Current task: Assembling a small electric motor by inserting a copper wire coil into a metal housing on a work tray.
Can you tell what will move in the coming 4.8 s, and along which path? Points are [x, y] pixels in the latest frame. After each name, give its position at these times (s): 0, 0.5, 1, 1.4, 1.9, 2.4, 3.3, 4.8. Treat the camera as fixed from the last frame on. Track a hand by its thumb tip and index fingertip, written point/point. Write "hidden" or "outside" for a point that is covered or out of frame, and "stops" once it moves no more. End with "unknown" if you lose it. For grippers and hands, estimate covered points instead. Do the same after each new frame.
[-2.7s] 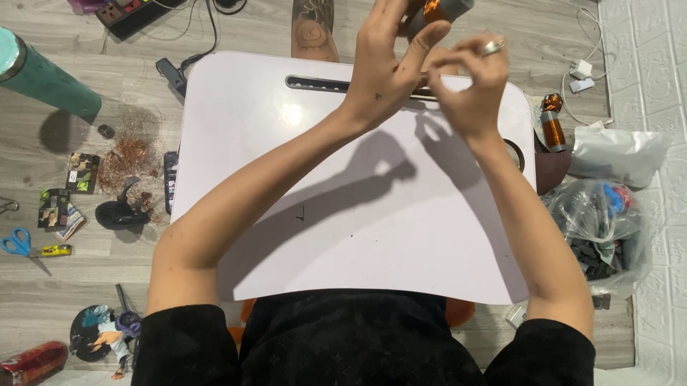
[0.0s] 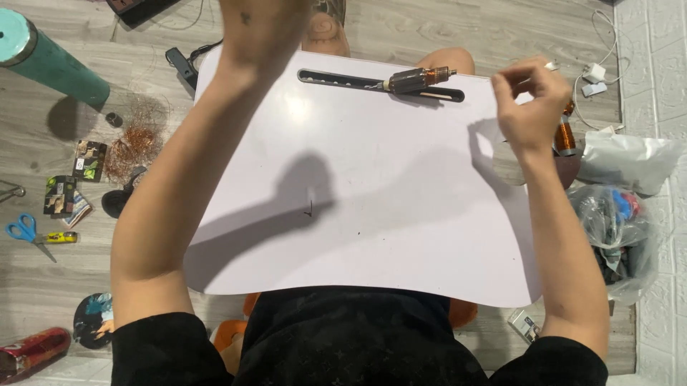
gray tube wound with copper wire: hidden [330, 13] [380, 41] [380, 100] [358, 88] [374, 100] [354, 115] [372, 127]
right hand: [497, 76]/[499, 77] [614, 40]/[616, 42] unknown

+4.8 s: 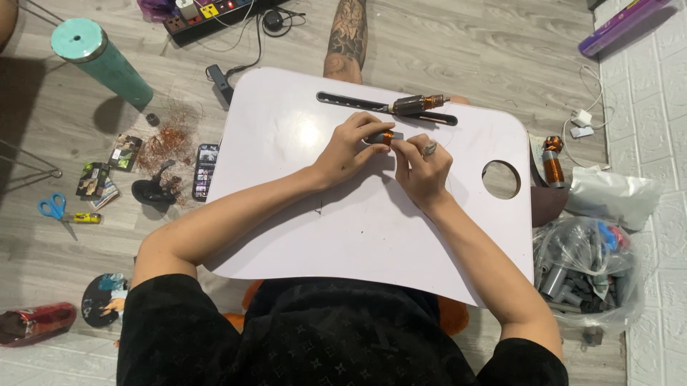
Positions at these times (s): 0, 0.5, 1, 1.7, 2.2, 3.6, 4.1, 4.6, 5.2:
gray tube wound with copper wire: [384, 137] [386, 147] [383, 125] [394, 141] [390, 132] [379, 112] [396, 150] [389, 133] [392, 147]
left hand: [390, 145]/[394, 124] [385, 164]/[390, 136] [387, 136]/[388, 111] [390, 151]/[398, 128] [390, 141]/[394, 120] [378, 118]/[376, 102] [390, 153]/[393, 138] [388, 137]/[388, 120] [387, 147]/[392, 133]
right hand: [395, 140]/[391, 143] [400, 132]/[397, 135] [387, 149]/[385, 152] [407, 133]/[403, 133] [401, 140]/[394, 143] [391, 152]/[386, 153] [405, 132]/[399, 133] [396, 143]/[391, 147] [405, 131]/[398, 135]

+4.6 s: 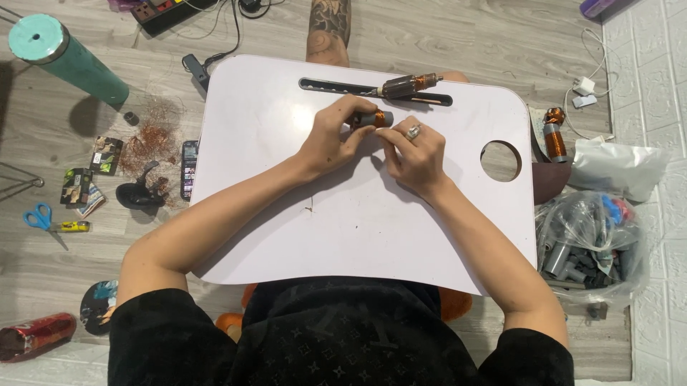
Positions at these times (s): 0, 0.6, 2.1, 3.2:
gray tube wound with copper wire: [376, 119] [380, 134] [371, 119] [380, 116]
left hand: [375, 124]/[373, 105] [374, 135]/[379, 119] [371, 128]/[370, 110] [392, 130]/[382, 121]
right hand: [383, 130]/[379, 134] [392, 117]/[385, 121] [379, 119]/[375, 115] [379, 126]/[390, 91]

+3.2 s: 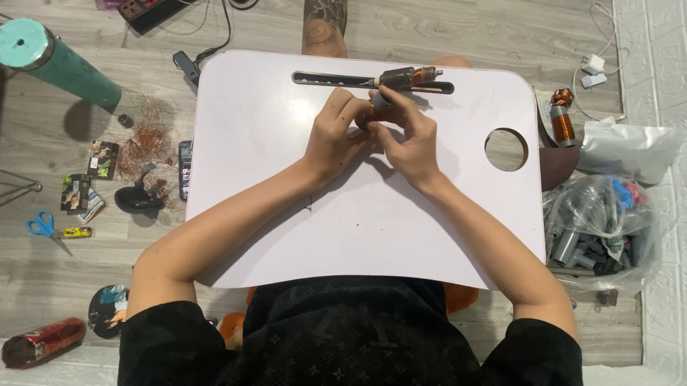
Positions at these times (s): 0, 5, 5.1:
gray tube wound with copper wire: [370, 109] hidden [594, 48]
left hand: [384, 123]/[372, 115] [431, 165]/[430, 168] [409, 175]/[424, 169]

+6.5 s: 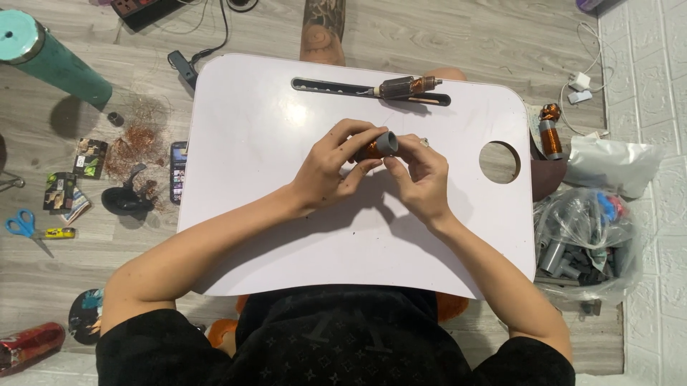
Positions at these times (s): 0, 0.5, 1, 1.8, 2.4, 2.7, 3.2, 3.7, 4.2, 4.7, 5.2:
gray tube wound with copper wire: [375, 148] [369, 134] [380, 171] [367, 126] [362, 120] [362, 121] [367, 127] [365, 124] [222, 24] [358, 117] [379, 145]
left hand: [380, 157]/[386, 126] [374, 142]/[375, 122] [373, 181]/[381, 160] [364, 128]/[373, 110] [355, 119]/[366, 104] [357, 121]/[365, 105] [363, 128]/[371, 112] [360, 123]/[368, 107] [228, 38]/[217, 16] [363, 123]/[361, 98] [381, 155]/[378, 133]
right hand: [380, 158]/[380, 140] [382, 159]/[379, 160] [397, 147]/[389, 149] [389, 153]/[384, 159] [402, 145]/[385, 142] [391, 147]/[384, 145] [387, 148]/[386, 151] [392, 140]/[390, 139] [418, 138]/[413, 138] [439, 151]/[408, 131] [383, 160]/[379, 158]

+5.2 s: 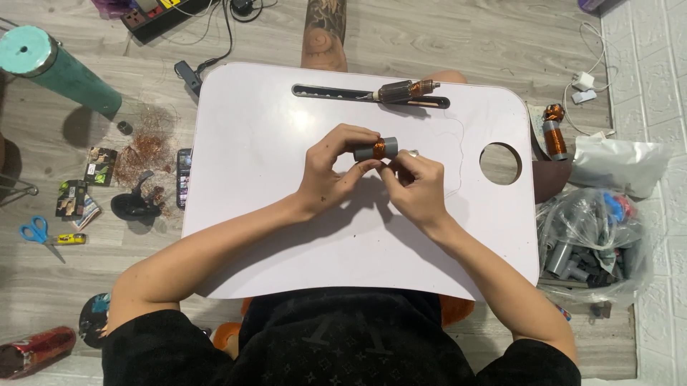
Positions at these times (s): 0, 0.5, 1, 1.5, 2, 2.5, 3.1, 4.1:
gray tube wound with copper wire: [377, 149] [379, 166] [371, 140] [382, 158] [381, 172] [372, 136] [378, 157] [379, 145]
left hand: [379, 159]/[376, 137] [377, 173]/[386, 157] [372, 153]/[373, 129] [378, 168]/[385, 145] [378, 179]/[385, 159] [374, 146]/[368, 127] [372, 166]/[378, 145] [375, 156]/[380, 138]
right hand: [382, 164]/[378, 162] [404, 147]/[399, 155] [379, 166]/[378, 173] [390, 157]/[389, 160] [401, 148]/[390, 155] [377, 155]/[375, 155] [392, 142]/[379, 142] [373, 156]/[378, 131]

